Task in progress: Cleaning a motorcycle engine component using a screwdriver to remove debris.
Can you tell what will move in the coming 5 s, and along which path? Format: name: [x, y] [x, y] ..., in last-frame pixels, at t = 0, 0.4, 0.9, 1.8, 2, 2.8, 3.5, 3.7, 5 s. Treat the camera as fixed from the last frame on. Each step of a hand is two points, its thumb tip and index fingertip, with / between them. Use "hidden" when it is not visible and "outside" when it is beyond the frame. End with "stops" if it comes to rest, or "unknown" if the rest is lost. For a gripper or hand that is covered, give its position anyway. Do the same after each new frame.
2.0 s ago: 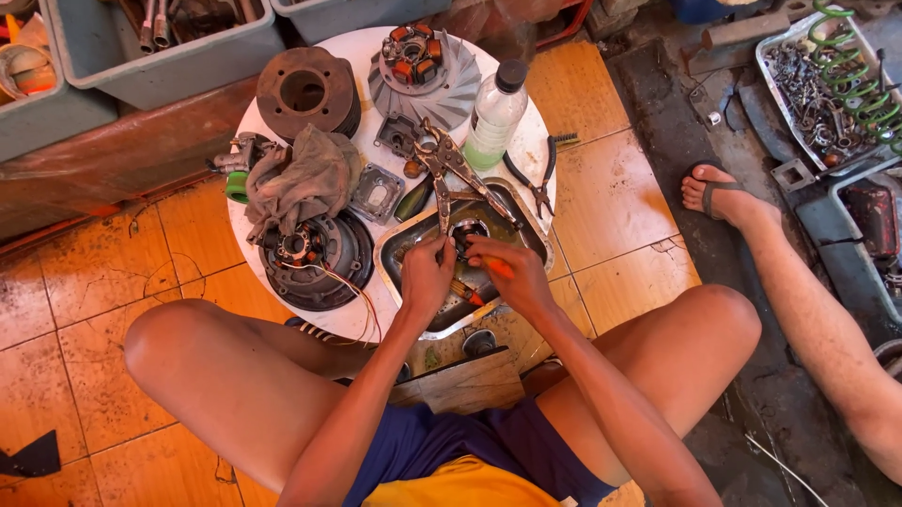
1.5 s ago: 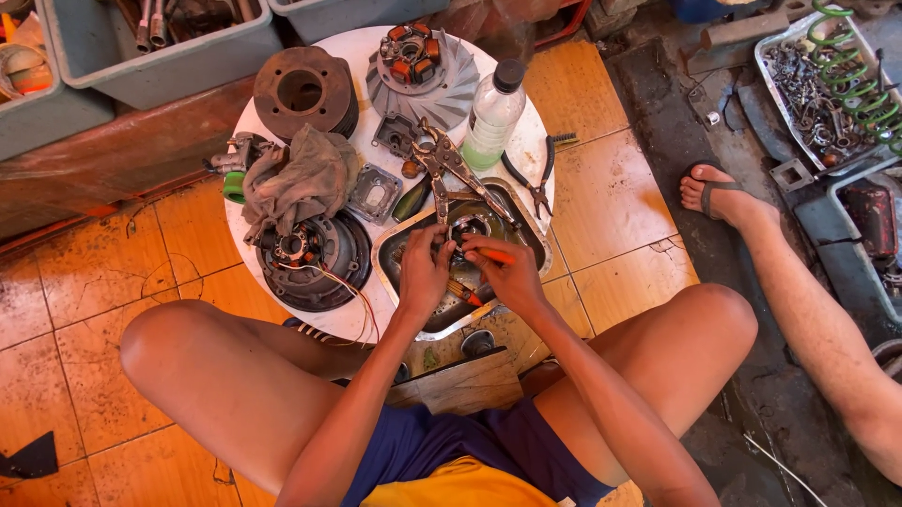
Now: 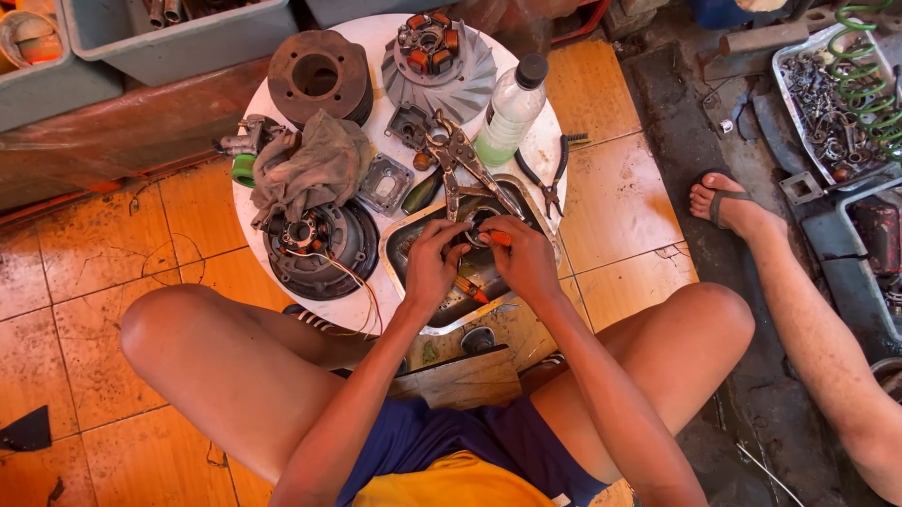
left hand: [469, 241]/[471, 224] [477, 246]/[468, 226] [481, 249]/[467, 210] [480, 244]/[469, 205] [480, 242]/[469, 203] [482, 243]/[466, 205] [487, 243]/[480, 200] stops

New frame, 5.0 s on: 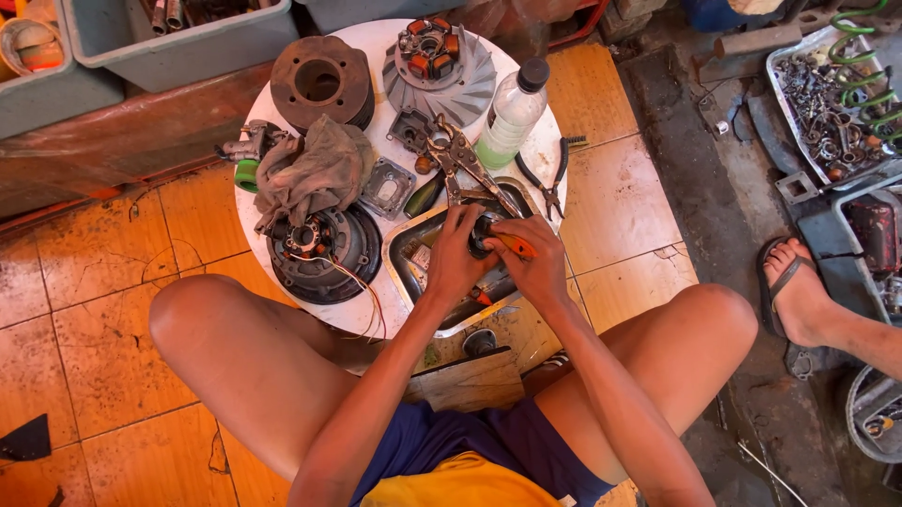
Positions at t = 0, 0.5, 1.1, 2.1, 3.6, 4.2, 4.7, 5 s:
orange-handled screwdriver: [514, 245] [528, 239] [527, 236] [512, 249] [516, 216] [532, 228] [531, 219] [529, 216]
left hand: [496, 247]/[484, 206] [500, 246]/[487, 205] [496, 252]/[490, 207] [483, 258]/[467, 231] [478, 258]/[500, 211] stops
right hand: [487, 239]/[491, 227] [497, 232]/[500, 221] [493, 235]/[496, 232] [492, 238]/[492, 238] [497, 221]/[493, 214] [509, 221]/[503, 220] [509, 211]/[503, 214] [510, 212]/[502, 219]

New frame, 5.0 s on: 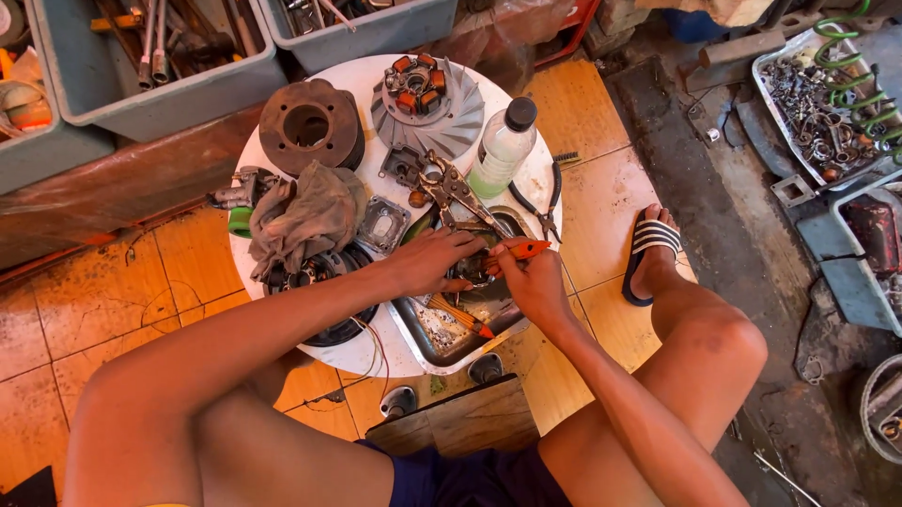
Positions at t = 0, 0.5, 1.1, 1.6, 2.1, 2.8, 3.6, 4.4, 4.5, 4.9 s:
orange-handled screwdriver: [521, 251] [516, 255] [522, 264] [519, 260] [521, 251] [515, 242] [511, 265] [505, 259] [503, 260] [512, 254]
right hand: [502, 248]/[495, 254] [500, 252]/[494, 258] [498, 252]/[491, 257] [494, 252]/[492, 254] [499, 246]/[495, 247] [495, 238]/[492, 241] [490, 265]/[483, 258] [485, 254]/[482, 253] stops

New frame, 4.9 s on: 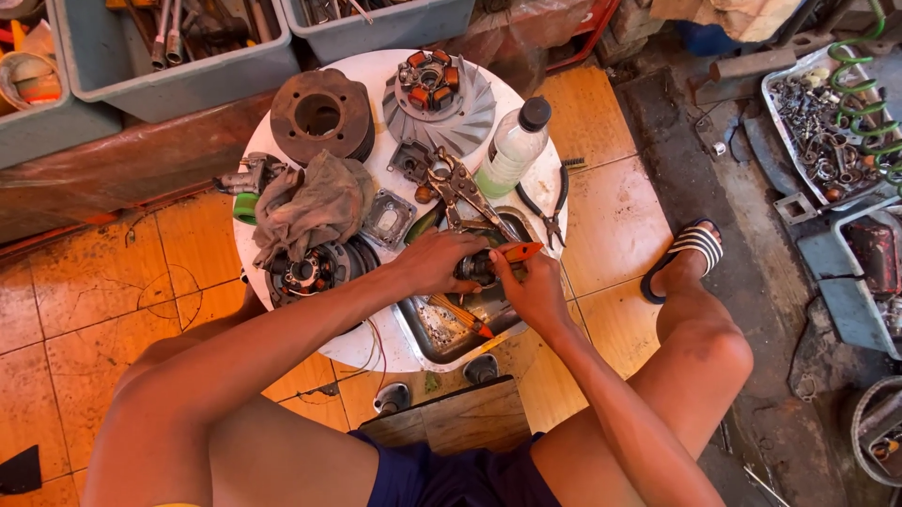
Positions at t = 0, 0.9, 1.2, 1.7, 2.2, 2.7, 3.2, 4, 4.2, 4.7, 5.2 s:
orange-handled screwdriver: [517, 253] [522, 260] [520, 259] [513, 266] [512, 272] [514, 266] [521, 284] [523, 251] stops
right hand: [496, 255]/[500, 256] [496, 256]/[491, 260] [493, 262]/[489, 267] [484, 272]/[482, 274] [484, 273]/[481, 277] [490, 273]/[487, 277] [491, 273]/[486, 278] [501, 254]/[495, 258] stops

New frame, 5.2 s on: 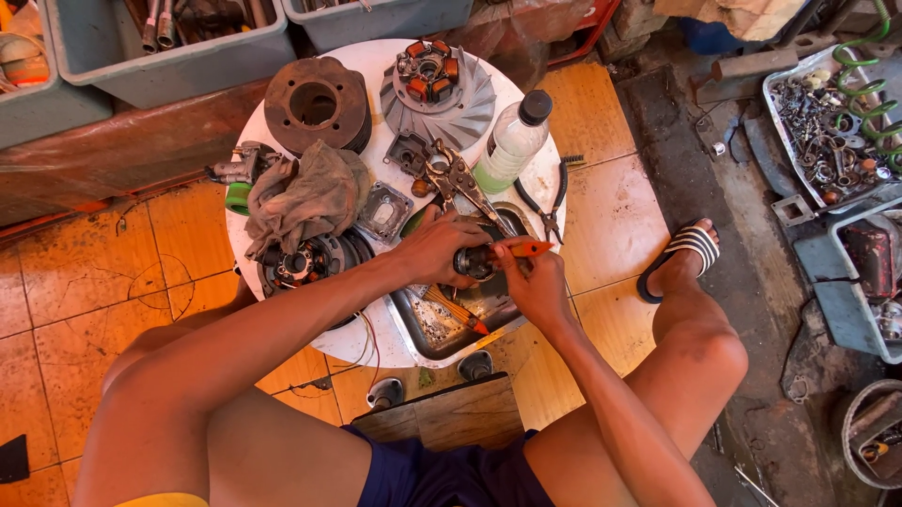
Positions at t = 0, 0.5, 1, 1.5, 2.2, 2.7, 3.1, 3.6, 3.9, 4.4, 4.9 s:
orange-handled screwdriver: [524, 249] [512, 273] [511, 263] [506, 275] [504, 277] [502, 285] [514, 269] [511, 273] [512, 270] [511, 263] [508, 272]
right hand: [499, 250]/[497, 251] [484, 267]/[481, 266] [487, 260]/[483, 258] [482, 268]/[478, 265] [483, 268]/[478, 265] [482, 278]/[473, 271] [488, 267]/[481, 264] [485, 264]/[481, 262] [481, 262]/[480, 257] [482, 263]/[483, 251] [479, 270]/[481, 258]

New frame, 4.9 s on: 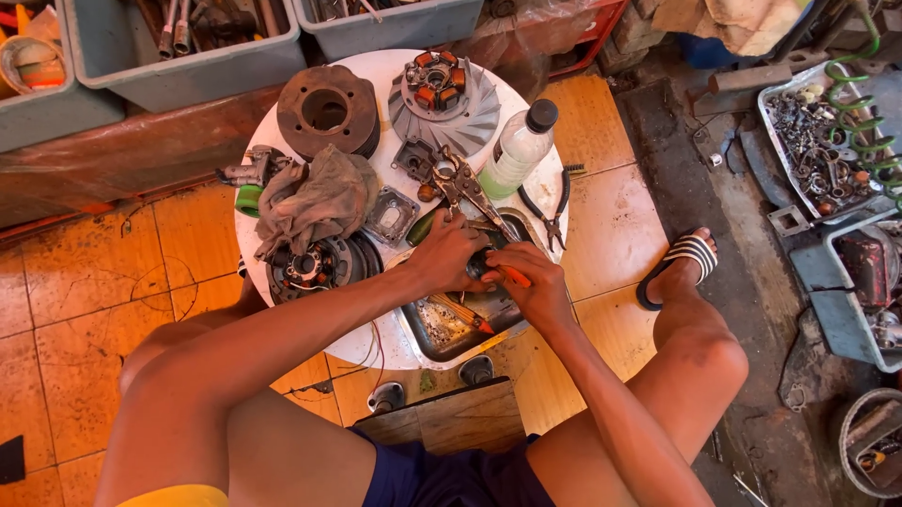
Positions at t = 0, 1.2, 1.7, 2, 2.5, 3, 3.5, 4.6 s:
orange-handled screwdriver: [514, 275] [512, 262] [514, 262] [521, 255] [517, 258] [519, 255] [521, 256] [514, 266]
right hand: [486, 273]/[488, 261] [489, 263]/[494, 255] [489, 261]/[497, 257] [492, 259]/[497, 257] [489, 260]/[490, 258] [493, 255]/[492, 256] [492, 259]/[493, 260] [486, 263]/[489, 256]

